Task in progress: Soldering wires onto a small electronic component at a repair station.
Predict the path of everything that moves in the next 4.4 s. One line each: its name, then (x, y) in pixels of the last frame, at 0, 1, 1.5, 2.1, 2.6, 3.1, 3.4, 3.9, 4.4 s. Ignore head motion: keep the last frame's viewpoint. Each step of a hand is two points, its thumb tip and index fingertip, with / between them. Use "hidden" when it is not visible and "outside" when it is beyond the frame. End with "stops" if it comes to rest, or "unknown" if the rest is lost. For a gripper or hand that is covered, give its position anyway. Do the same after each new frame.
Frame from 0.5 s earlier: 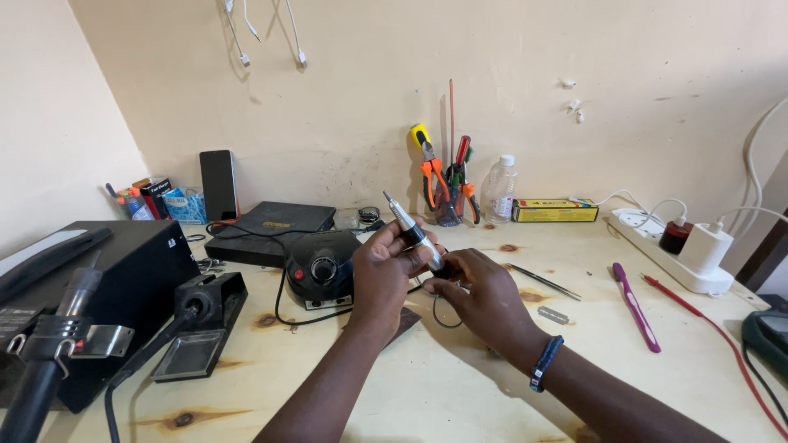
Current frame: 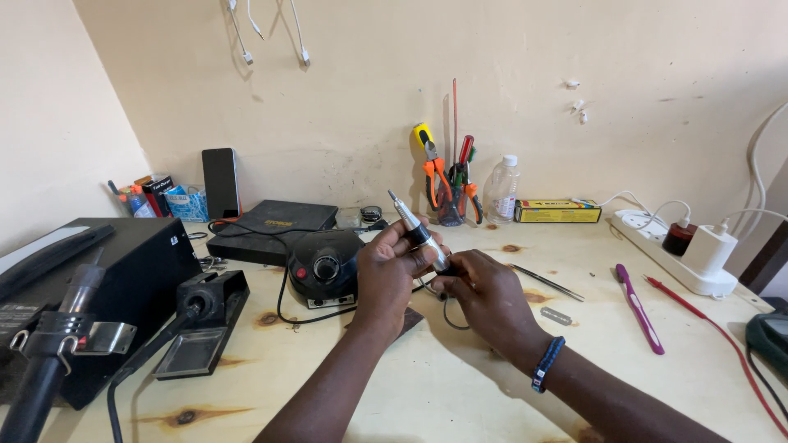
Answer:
silver and black rotary handpiece with cord: (419, 234) (423, 232) (419, 232) (387, 207) (374, 203) (404, 231) stops
short grey cable piece: (448, 314) (445, 298) (449, 294) (449, 299) (459, 262) hidden hidden hidden hidden
left hand: (435, 250)/(424, 222) (437, 250)/(429, 219) (435, 246)/(424, 215) (401, 215)/(387, 188) (390, 207)/(371, 188) (415, 226)/(403, 221) (418, 229)/(405, 221) (423, 233)/(405, 216) (421, 241)/(407, 225)
right hand: (439, 277)/(442, 267) (439, 287)/(436, 281) (445, 279)/(448, 266) (455, 277)/(453, 248) (472, 234)/(467, 209) (441, 253)/(444, 236) (439, 258)/(445, 247) (443, 251)/(433, 262) (432, 262)/(441, 256)

